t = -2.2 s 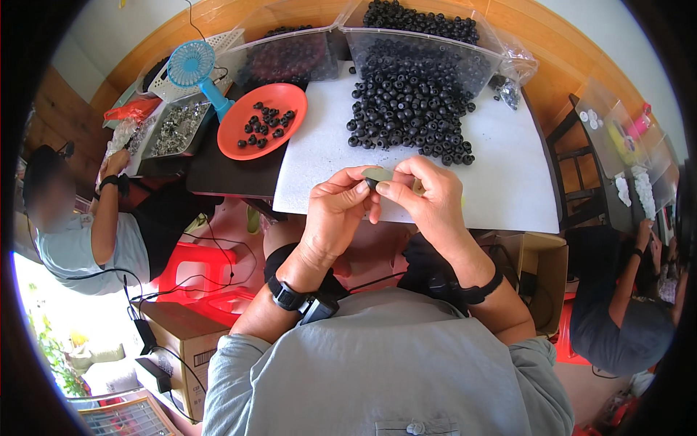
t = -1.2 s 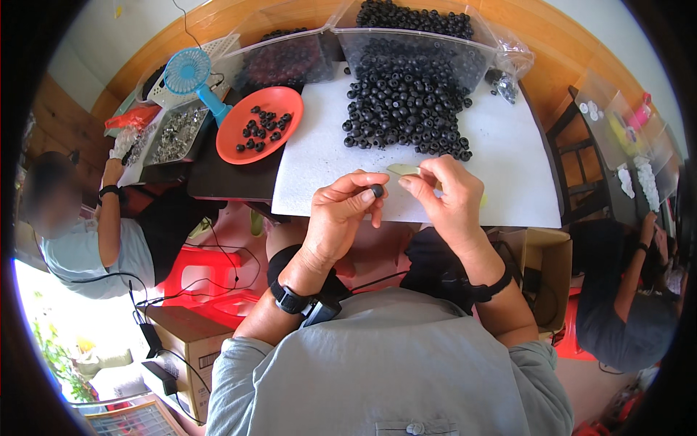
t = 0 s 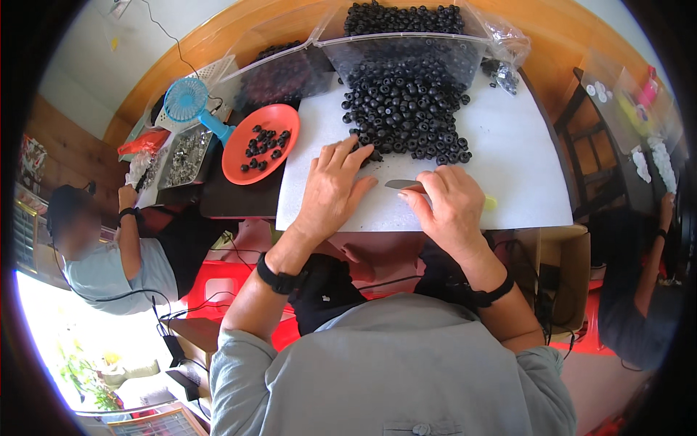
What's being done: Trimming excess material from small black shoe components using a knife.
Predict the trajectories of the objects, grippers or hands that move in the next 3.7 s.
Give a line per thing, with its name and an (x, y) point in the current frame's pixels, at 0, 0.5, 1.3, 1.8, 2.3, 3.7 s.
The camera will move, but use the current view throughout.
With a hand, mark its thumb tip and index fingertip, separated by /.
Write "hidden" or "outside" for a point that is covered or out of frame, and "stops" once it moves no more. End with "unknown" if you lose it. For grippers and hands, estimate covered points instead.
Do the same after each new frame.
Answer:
small black shoe component: hidden (343, 188) (350, 195) (346, 196) (348, 195) (362, 189)
small bunch of black shoe components: (362, 154) (353, 176) stops
left hand: (370, 181)/(369, 145) (342, 198)/(344, 175) (348, 202)/(349, 189) (343, 197)/(345, 189) (346, 201)/(348, 190) (361, 195)/(367, 182)
right hand: (405, 193)/(424, 186) (407, 194)/(424, 188) (410, 193)/(424, 187) (410, 192)/(423, 185) (410, 192)/(423, 185) (428, 204)/(420, 196)

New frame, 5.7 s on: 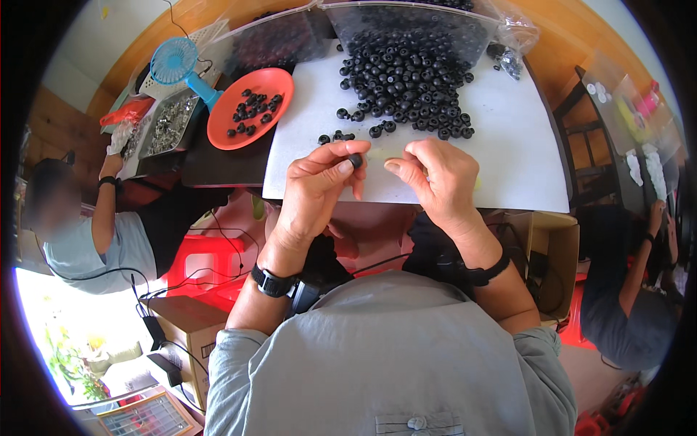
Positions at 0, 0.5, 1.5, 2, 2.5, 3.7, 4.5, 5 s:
small knife with yellow-green handle: (396, 159) (390, 156) (388, 159) (387, 160) (384, 168) (385, 175) (393, 177) (393, 161)
small black shoe component: (355, 160) (361, 163) (363, 165) (362, 165) (314, 134) hidden hidden hidden
small black shoe component: (323, 140) (323, 140) (323, 140) (323, 140) (323, 140) (323, 132) (338, 150) (365, 170)
left hand: (351, 162)/(364, 146) (354, 165)/(367, 145) (354, 165)/(367, 146) (355, 166)/(367, 151) (308, 141)/(314, 121) (322, 137)/(322, 128) (333, 155)/(341, 143) (359, 172)/(369, 155)
right hand: (386, 164)/(413, 163) (384, 166)/(411, 162) (384, 169)/(410, 163) (383, 170)/(410, 166) (382, 175)/(408, 169) (382, 181)/(408, 177) (391, 183)/(417, 179) (392, 169)/(418, 168)

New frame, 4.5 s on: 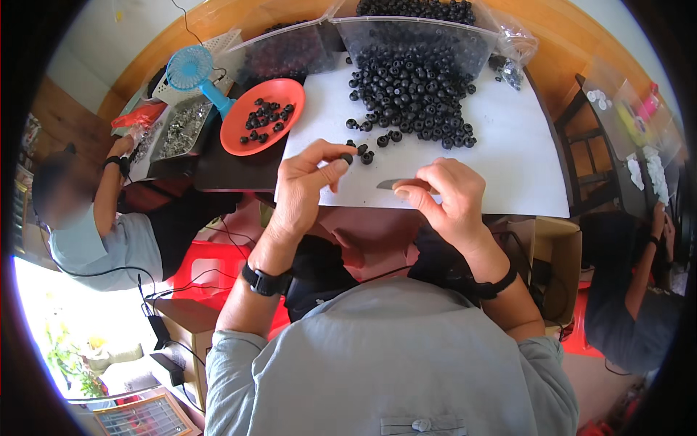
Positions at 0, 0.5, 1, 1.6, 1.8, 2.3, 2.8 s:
small knife with yellow-green handle: (399, 184) (398, 170) stops
small black shoe component: (346, 159) (371, 178) stops
left hand: (341, 163)/(349, 152) (366, 179)/(376, 163) (369, 179)/(380, 158) (370, 184)/(381, 164) stops
right hand: (396, 191)/(421, 186) (398, 177)/(422, 176) (396, 176)/(423, 176) (393, 179)/(420, 178) stops

